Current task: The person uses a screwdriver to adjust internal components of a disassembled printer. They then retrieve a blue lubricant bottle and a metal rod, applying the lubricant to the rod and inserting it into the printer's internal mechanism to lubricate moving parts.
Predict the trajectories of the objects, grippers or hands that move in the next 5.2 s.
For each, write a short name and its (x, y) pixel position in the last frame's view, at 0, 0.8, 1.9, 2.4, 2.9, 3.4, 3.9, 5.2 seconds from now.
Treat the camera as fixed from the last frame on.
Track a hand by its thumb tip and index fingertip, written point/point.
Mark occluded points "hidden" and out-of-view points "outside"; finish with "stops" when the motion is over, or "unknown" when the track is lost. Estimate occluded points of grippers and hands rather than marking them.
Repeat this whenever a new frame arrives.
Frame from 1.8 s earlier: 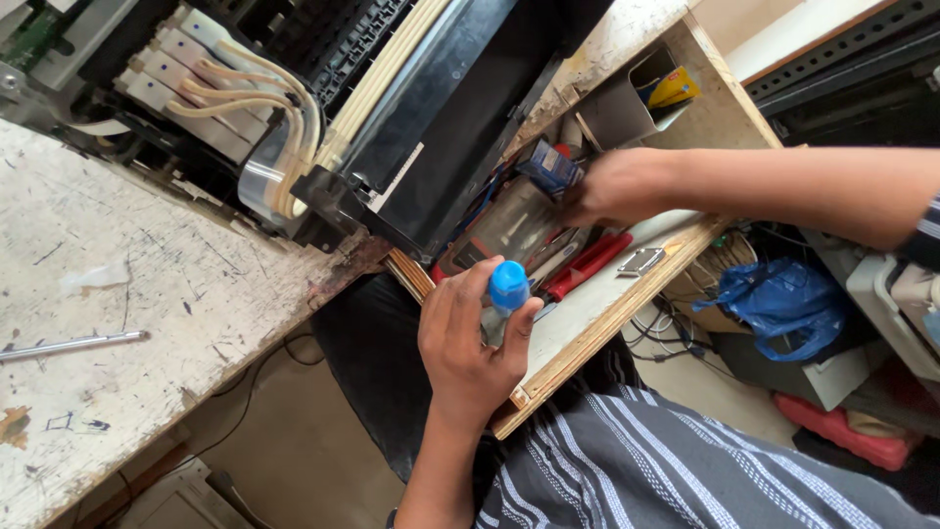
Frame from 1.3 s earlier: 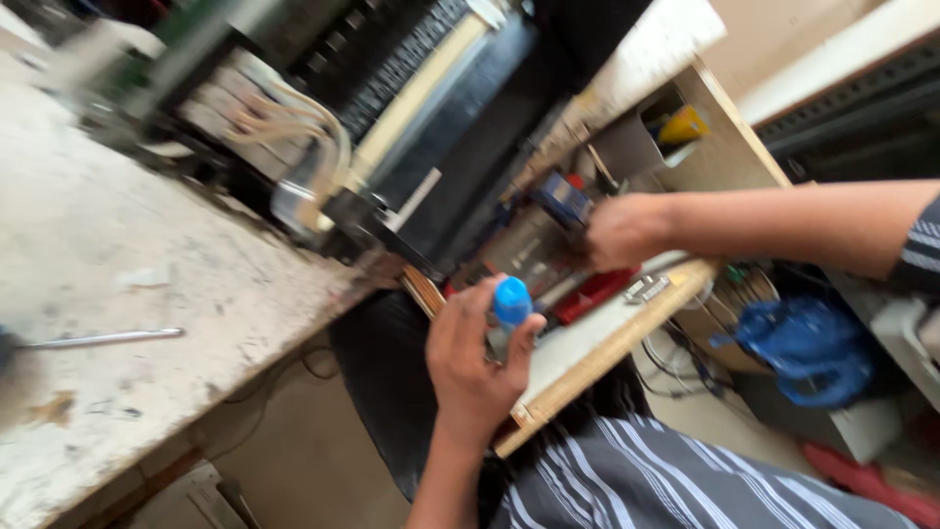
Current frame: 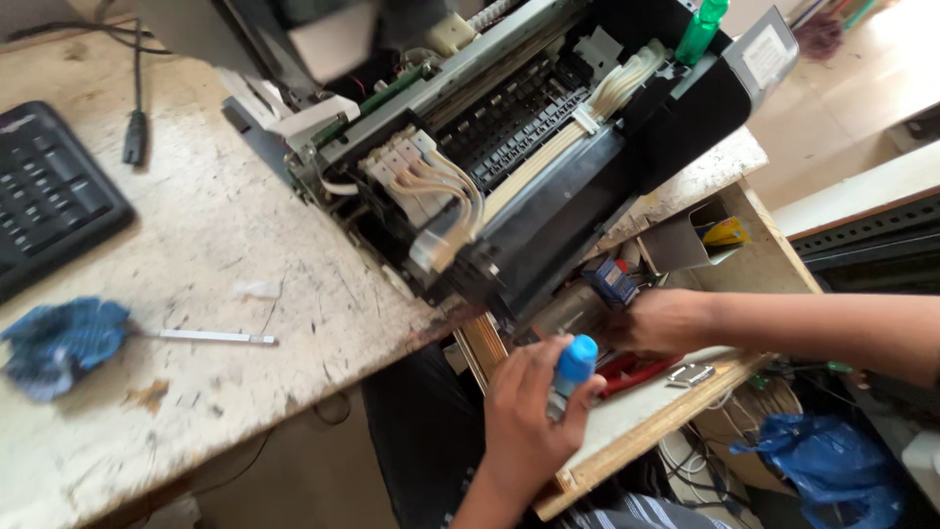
small blue flip-top lubricant bottle: (573, 367) (579, 381) (539, 398) (490, 390) (502, 419) (471, 408) (498, 404) (553, 319)
long thin metal rod: hidden (672, 255) (606, 371) (584, 365) (606, 419) (573, 444) (672, 320) (656, 248)
wooden desk drawer: (639, 338) (639, 338) (645, 309) (589, 268) stops
left hand: (603, 378)/(568, 337) (602, 392)/(579, 351) (544, 400)/(529, 366) (492, 392)/(471, 367) (501, 403)/(492, 400) (492, 404)/(458, 387) (513, 408)/(492, 383) (548, 341)/(550, 287)
right hand: (634, 353)/(619, 343) (713, 240)/(693, 223) (553, 392)/(574, 356) (509, 386)/(527, 345) (528, 419)/(541, 395) (519, 417)/(529, 369) (714, 311)/(669, 310) (679, 241)/(646, 242)

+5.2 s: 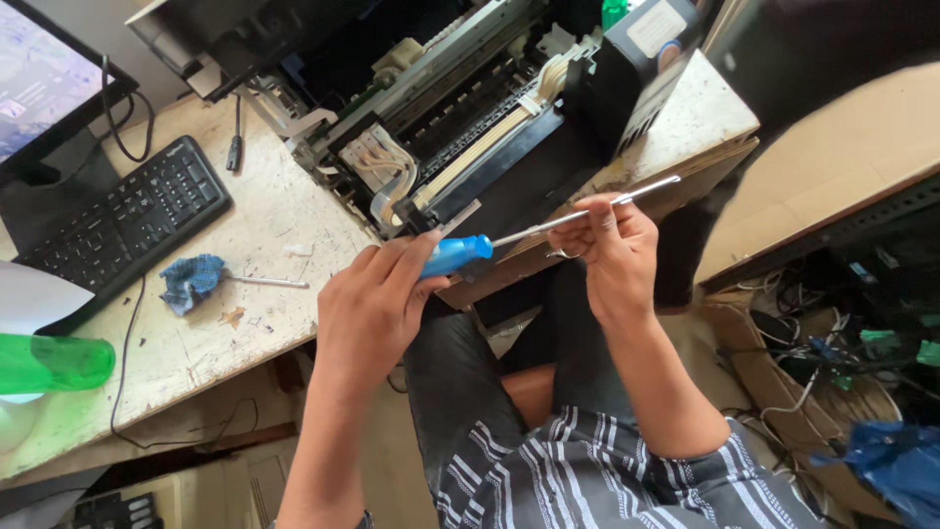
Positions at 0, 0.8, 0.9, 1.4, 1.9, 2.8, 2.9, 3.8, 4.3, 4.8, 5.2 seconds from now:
small blue flip-top lubricant bottle: (442, 259) (454, 256) (453, 253) (291, 256) (234, 232) (243, 231) (241, 232) (247, 233) (246, 232) (297, 245) (348, 231)
long thin metal rod: (586, 212) (582, 209) (585, 206) (643, 114) (556, 69) (546, 75) (545, 70) (551, 83) (561, 80) (546, 159) (519, 186)
left hand: (444, 278)/(433, 232) (458, 272)/(443, 231) (456, 270)/(442, 229) (305, 265)/(283, 242) (243, 243)/(227, 227) (252, 236)/(239, 227) (250, 237)/(237, 227) (258, 240)/(239, 226) (256, 241)/(239, 224) (313, 252)/(282, 227) (362, 250)/(333, 200)
right hand: (603, 202)/(580, 208) (600, 199)/(578, 204) (606, 197)/(582, 202) (640, 101)/(631, 99) (537, 55)/(546, 50) (529, 59)/(537, 55) (529, 59)/(537, 52) (536, 64)/(542, 61) (549, 68)/(552, 65) (579, 145)/(555, 149) (555, 172)/(527, 176)

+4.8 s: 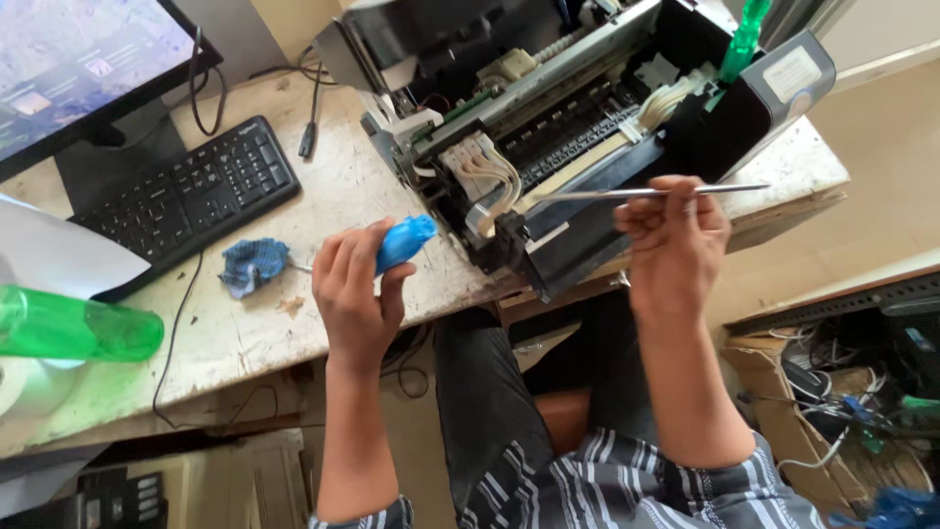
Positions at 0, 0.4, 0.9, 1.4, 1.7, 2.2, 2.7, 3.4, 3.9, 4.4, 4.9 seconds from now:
small blue flip-top lubricant bottle: (397, 245) (466, 241) (497, 233) (506, 227) (510, 224) (526, 214) (443, 213) (321, 243) (324, 242) stops
long thin metal rod: (649, 193) (622, 216) (645, 214) (652, 213) (655, 213) (658, 211) (731, 180) (674, 57) (641, 44) (589, 67) (592, 72)
left hand: (411, 255)/(383, 226) (475, 262)/(459, 209) (498, 255)/(496, 202) (502, 253)/(502, 197) (504, 246)/(505, 195) (516, 236)/(522, 178) (457, 233)/(433, 189) (321, 264)/(321, 232) (321, 261)/(328, 237) (325, 257)/(333, 235) (323, 252)/(333, 234)
right hand: (690, 184)/(659, 184) (665, 208)/(631, 207) (682, 207)/(647, 208) (685, 208)/(651, 207) (689, 206)/(653, 204) (693, 208)/(658, 205) (735, 174)/(707, 166) (661, 39)/(659, 48) (623, 30)/(624, 46) (565, 63)/(571, 66) (553, 72)/(555, 80)

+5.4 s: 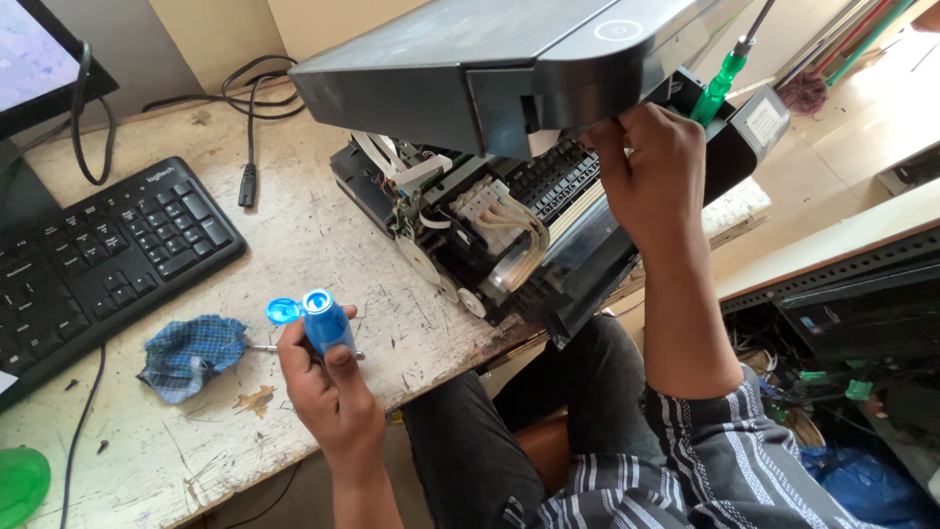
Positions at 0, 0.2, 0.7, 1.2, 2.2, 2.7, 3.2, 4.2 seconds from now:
small blue flip-top lubricant bottle: (327, 326) (329, 324) (330, 323) (329, 323) (332, 327) (332, 327) (329, 332) (359, 333)
long thin metal rod: hidden hidden hidden hidden (570, 217) (524, 179) (681, 79) (667, 201)
print head carriage with ink tubes: (492, 216) (492, 216) (492, 216) (492, 216) (508, 220) (522, 216) (651, 99) (648, 107)
left hand: (338, 348)/(327, 315) (341, 345)/(326, 312) (343, 347)/(328, 314) (343, 343)/(329, 316) (350, 357)/(323, 309) (349, 353)/(321, 308) (346, 360)/(320, 310) (386, 364)/(344, 317)
right hand: (601, 118)/(598, 125) (600, 119)/(600, 134) (614, 112)/(627, 130) (652, 106)/(666, 109) (486, 267)/(538, 217) (494, 207)/(515, 196) (588, 112)/(631, 77) (658, 212)/(640, 208)

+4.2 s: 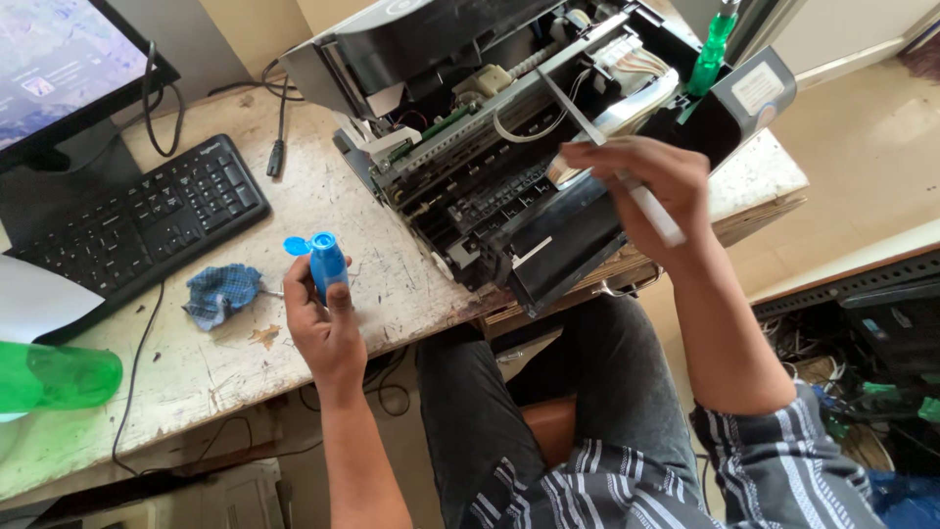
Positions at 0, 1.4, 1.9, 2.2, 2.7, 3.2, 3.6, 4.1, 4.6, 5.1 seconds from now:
small blue flip-top lubricant bottle: (327, 266) (322, 265) (326, 267) (329, 270) (350, 275) (408, 251) (419, 245) (440, 227) (453, 206) (214, 132)
long thin metal rod: (608, 153) (525, 149) (744, 229) outside (746, 224) (588, 188) (584, 199) (589, 197) (592, 187) (598, 173)
left hand: (341, 291)/(323, 255) (330, 287)/(319, 254) (334, 296)/(323, 256) (337, 299)/(324, 257) (369, 291)/(345, 256) (425, 265)/(395, 226) (430, 264)/(410, 215) (442, 244)/(431, 197) (442, 232)/(439, 178) (214, 164)/(224, 123)
right hand: (603, 166)/(577, 158) (509, 156)/(515, 162) (665, 203)/(704, 226) (935, 281)/(930, 296) (768, 241)/(745, 228) (593, 185)/(568, 181) (594, 197)/(566, 195) (602, 193)/(566, 194) (606, 184)/(570, 184) (574, 169)/(561, 158)

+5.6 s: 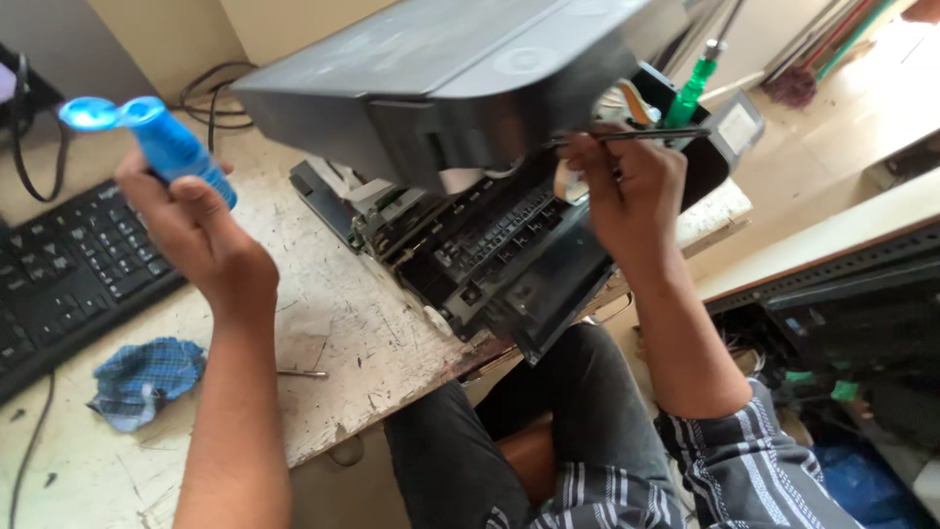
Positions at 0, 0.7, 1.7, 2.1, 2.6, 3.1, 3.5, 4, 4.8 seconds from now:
small blue flip-top lubricant bottle: (179, 154) (191, 152) (221, 154) (229, 157) (245, 174) (358, 238) (378, 244) (384, 246) (386, 244)
long thin metal rod: (632, 135) (552, 186) (532, 205) (524, 212) (531, 211) (564, 218) (573, 223) (572, 220) (571, 213)
left hand: (179, 193)/(185, 161) (189, 182)/(189, 148) (229, 186)/(213, 152) (238, 187)/(220, 156) (251, 197)/(227, 160) (355, 255)/(346, 200) (372, 251)/(365, 210) (373, 250)/(367, 214) (379, 247)/(368, 216)
right hand: (584, 139)/(579, 140) (518, 156)/(503, 161) (544, 170)/(544, 141) (481, 182)/(482, 190) (495, 172)/(493, 179) (574, 219)/(554, 217) (576, 221)/(555, 220) (572, 219)/(552, 214) (567, 214)/(545, 217)

